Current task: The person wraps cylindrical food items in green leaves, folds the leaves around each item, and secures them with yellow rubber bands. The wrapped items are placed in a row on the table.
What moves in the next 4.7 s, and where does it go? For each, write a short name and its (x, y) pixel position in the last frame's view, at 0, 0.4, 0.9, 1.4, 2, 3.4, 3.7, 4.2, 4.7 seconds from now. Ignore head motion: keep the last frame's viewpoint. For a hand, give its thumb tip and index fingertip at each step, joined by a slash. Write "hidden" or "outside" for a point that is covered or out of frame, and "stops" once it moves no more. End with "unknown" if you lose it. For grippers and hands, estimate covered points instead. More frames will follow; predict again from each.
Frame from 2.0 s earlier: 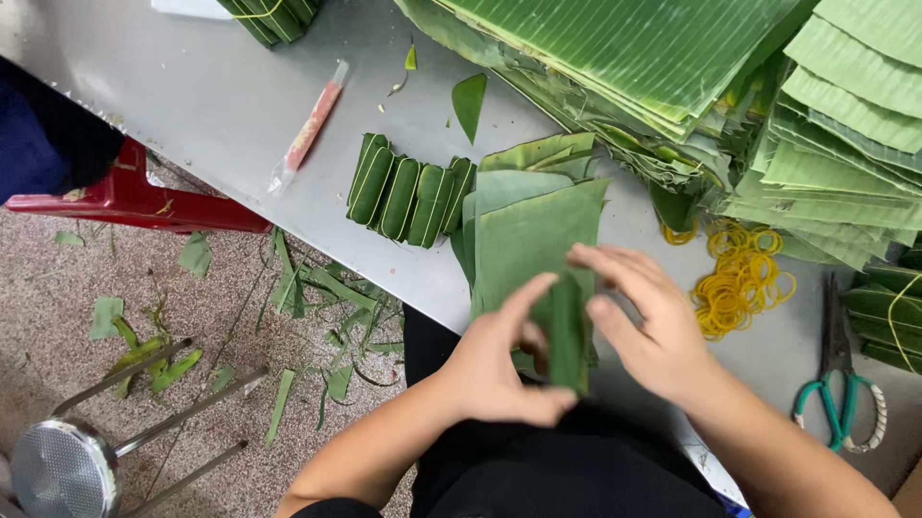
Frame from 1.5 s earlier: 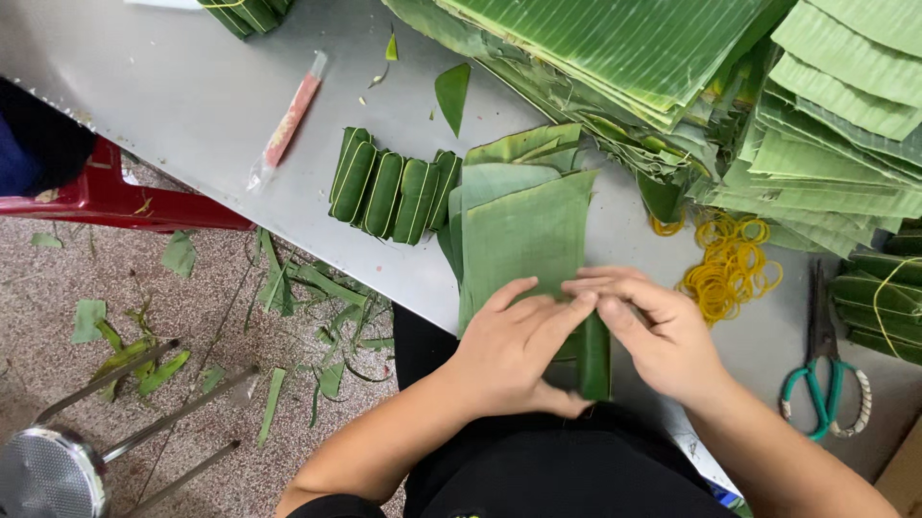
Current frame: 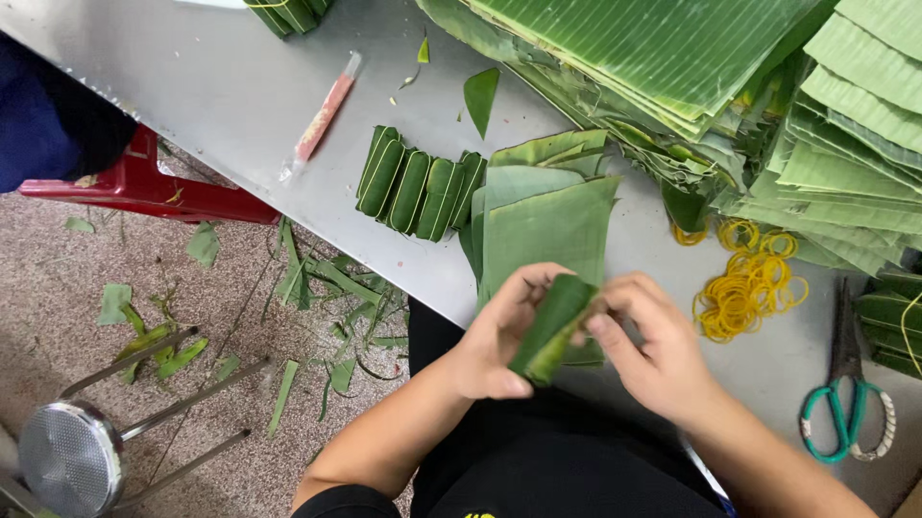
banana leaf parcel: (552, 329) (458, 294) (543, 286) (544, 318) (567, 316) hidden (394, 209) stops
yellow rubber band: (591, 305) (604, 294) (548, 288) (567, 320) (556, 316) hidden hidden hidden hidden
large banana leaf wrapper: (641, 43) (641, 43) (641, 43) (641, 43) (641, 43) (563, 116) (589, 137) (571, 201) (685, 219)
torn banana leaf sheet: hidden hidden hidden hidden hidden hidden hidden (463, 215) (284, 254)
left hand: (526, 394)/(570, 281) (464, 358)/(496, 245) (553, 334)/(541, 247) (567, 357)/(510, 261) (579, 368)/(560, 254) (334, 230)/(450, 178) (478, 241)/(485, 192) (465, 223)/(484, 211) (252, 242)/(246, 208)
right hand: (601, 324)/(598, 314) (769, 253)/(731, 296) (571, 340)/(571, 324) (702, 323)/(645, 315) (575, 378)/(566, 314) (692, 212)/(686, 207) (593, 344)/(580, 311) (604, 290)/(588, 282) (862, 343)/(869, 343)

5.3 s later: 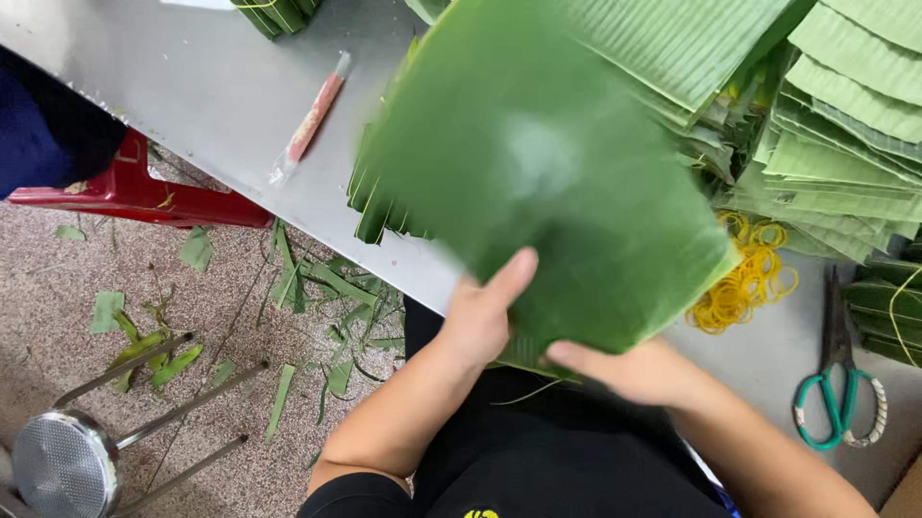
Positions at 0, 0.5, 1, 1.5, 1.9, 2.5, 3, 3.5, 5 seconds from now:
large banana leaf wrapper: (540, 180) (575, 207) (348, 220) (451, 209) (568, 232) stops
narrow dark banana leaf strip: hidden hidden (741, 380) (756, 312) (771, 245) (764, 218) (467, 208) (404, 169) (444, 180)
left hand: (522, 255)/(527, 212) (509, 280)/(518, 266) (269, 232)/(291, 196) (493, 281)/(472, 235) (576, 363)/(540, 361) (305, 327)/(250, 319) (481, 288)/(483, 282) (416, 224)/(470, 210) (480, 320)/(480, 296)
right hand: (576, 342)/(570, 325) (630, 293)/(616, 266) outside/(906, 392) outside (768, 229)/(773, 220) (862, 149)/(818, 174) (550, 89)/(557, 68) (650, 25)/(641, 7) unknown

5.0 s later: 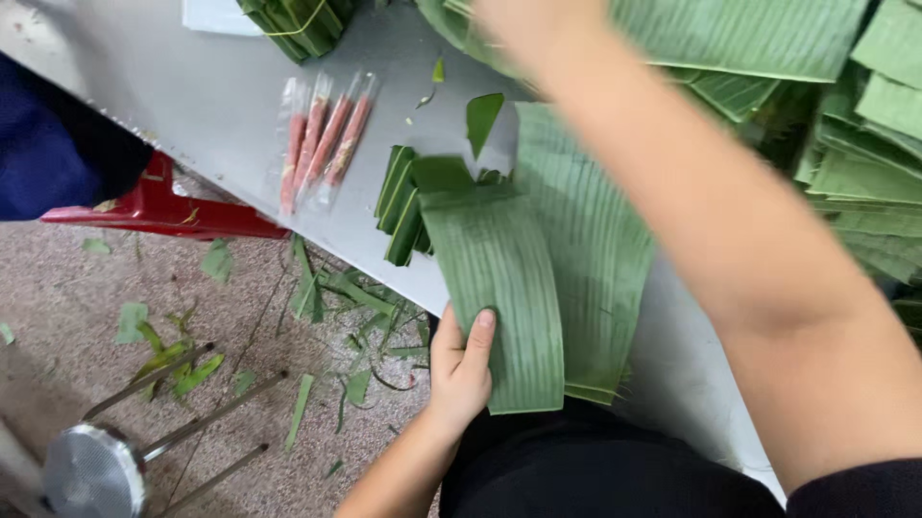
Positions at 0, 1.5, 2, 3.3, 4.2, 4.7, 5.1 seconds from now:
narrow dark banana leaf strip: (447, 180) (645, 131) (545, 68) (594, 369) (677, 197) (570, 187) (570, 187)
wide banana leaf strip: (504, 295) (680, 243) (537, 256) (569, 310) (688, 219) (592, 237) (592, 237)
small pale banana leaf strip: hidden hidden (916, 72) (548, 370) (656, 215) (556, 267) (557, 272)
pink sausage in plastic sleeve: (292, 152) (292, 152) (292, 152) (292, 152) (292, 152) (276, 123) (265, 126)
left hand: (486, 323)/(485, 297) (468, 430)/(489, 328) (528, 311)/(540, 296) (552, 292)/(571, 285) (527, 294)/(492, 243) (300, 166)/(293, 149) (278, 124)/(266, 131)

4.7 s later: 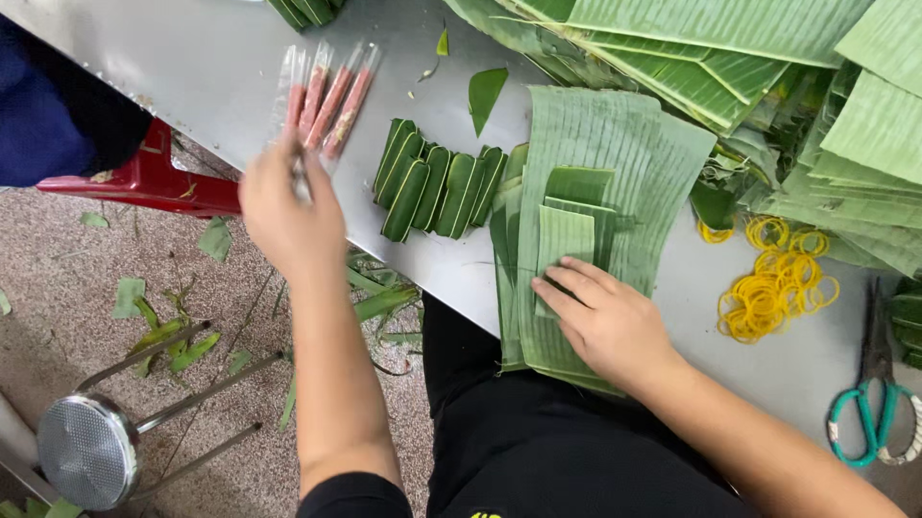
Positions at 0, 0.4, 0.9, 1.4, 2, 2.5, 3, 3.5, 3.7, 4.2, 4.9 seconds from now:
large banana leaf wrapper: (583, 230) (583, 230) (583, 230) (583, 230) (583, 230) (583, 230) (584, 207) (592, 199) (572, 196) (580, 208) (576, 208)
narrow dark banana leaf strip: (579, 190) (579, 190) (579, 190) (579, 190) (579, 190) (574, 210) (567, 233) (577, 236) (561, 242) (576, 246) hidden
wide banana leaf strip: (598, 237) (598, 237) (598, 237) (598, 237) (600, 220) (591, 239) (582, 259) (598, 260) (588, 262) hidden hidden
small pale banana leaf strip: (565, 266) (566, 272) (570, 268) (570, 268) (575, 234) (574, 257) (563, 283) hidden hidden hidden hidden
pink sausage in plastic sleeve: (292, 115) (280, 118) (554, 295) (573, 289) hidden hidden (540, 294) hidden hidden hidden hidden
left hand: (315, 159)/(308, 142) (294, 117)/(282, 124) (521, 288)/(534, 272) (536, 289)/(518, 297) (573, 282)/(575, 254) (567, 286)/(569, 264) (564, 362)/(578, 340) (576, 280)/(569, 260) (569, 315)/(572, 292) (568, 290)/(568, 265) (558, 258)/(556, 231)
right hand: (564, 317)/(541, 285) (554, 326)/(543, 287) (596, 323)/(580, 298) (606, 296)/(622, 306) (592, 286)/(592, 263) (601, 295)/(596, 269) (600, 323)/(589, 291) (595, 316)/(596, 278) (594, 320)/(591, 282) (593, 293)/(586, 263) (596, 268)/(587, 232)

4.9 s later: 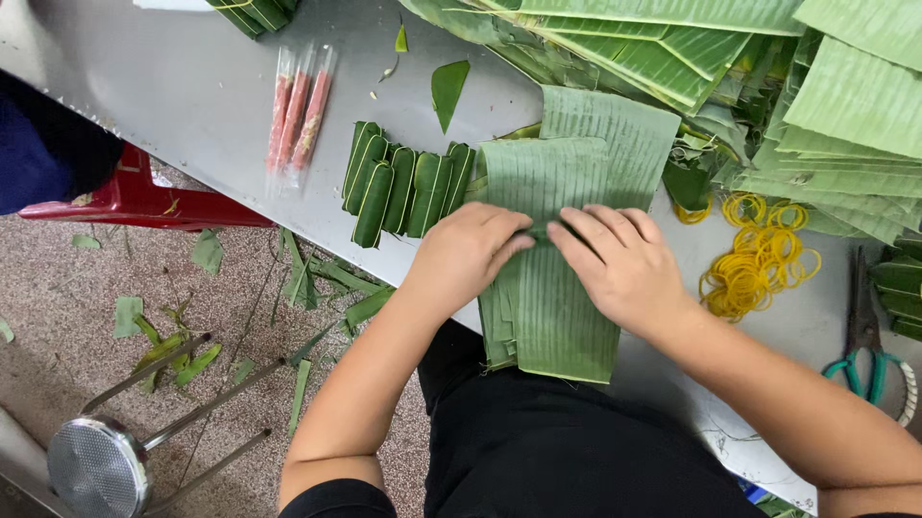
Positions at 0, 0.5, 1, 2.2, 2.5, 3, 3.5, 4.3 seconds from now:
large banana leaf wrapper: (545, 194) (542, 199) (537, 269) (578, 323) (581, 321) (591, 333) (600, 344) (616, 351)
left hand: (530, 247)/(525, 219) (529, 238)/(524, 195) (544, 289)/(535, 240) (580, 395)/(557, 255) (579, 365)/(577, 270) (545, 341)/(613, 348) (579, 397)/(597, 299) (615, 387)/(608, 280)
right hand: (570, 254)/(556, 218) (570, 247)/(553, 209) (573, 273)/(568, 218) (595, 377)/(574, 300) (575, 370)/(563, 314) (556, 362)/(560, 333) (611, 318)/(594, 308) (641, 292)/(624, 245)

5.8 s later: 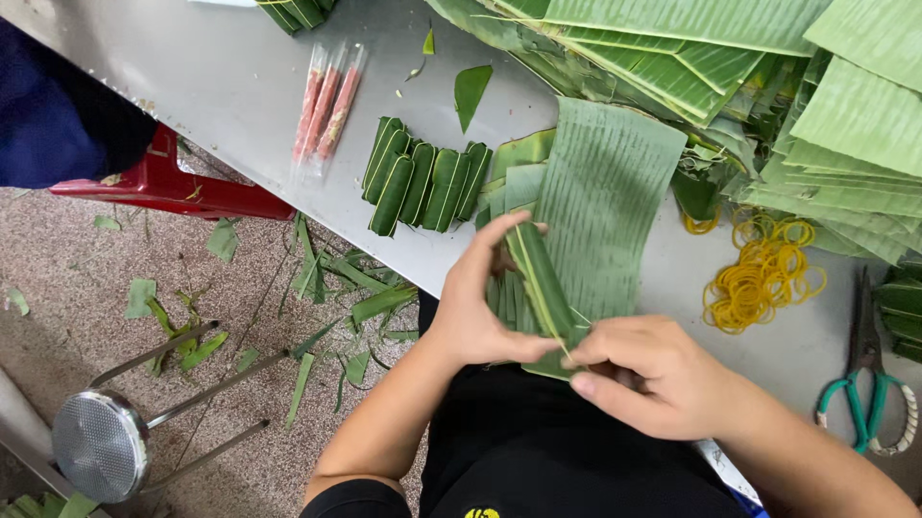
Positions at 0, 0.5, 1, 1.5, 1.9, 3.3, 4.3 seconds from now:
large banana leaf wrapper: (542, 285) (496, 260) (548, 340) (583, 321) (568, 378) hidden (425, 202)
yellow rubber band: (555, 309) (561, 315) (588, 310) (567, 321) (557, 371) hidden hidden
pale banana leaf sheet: (684, 20) (684, 20) (684, 20) (684, 20) (684, 20) (470, 180) (327, 189)
left hand: (562, 352)/(531, 218) (536, 320)/(511, 218) (585, 380)/(520, 280) (592, 379)/(582, 253) (540, 441)/(591, 308) (459, 203)/(488, 168) (364, 182)/(397, 181)
right hand: (587, 377)/(582, 364) (633, 395)/(607, 383) (591, 333)/(571, 268) (600, 351)/(584, 292) (629, 319)/(597, 310) (581, 293)/(574, 283) unknown

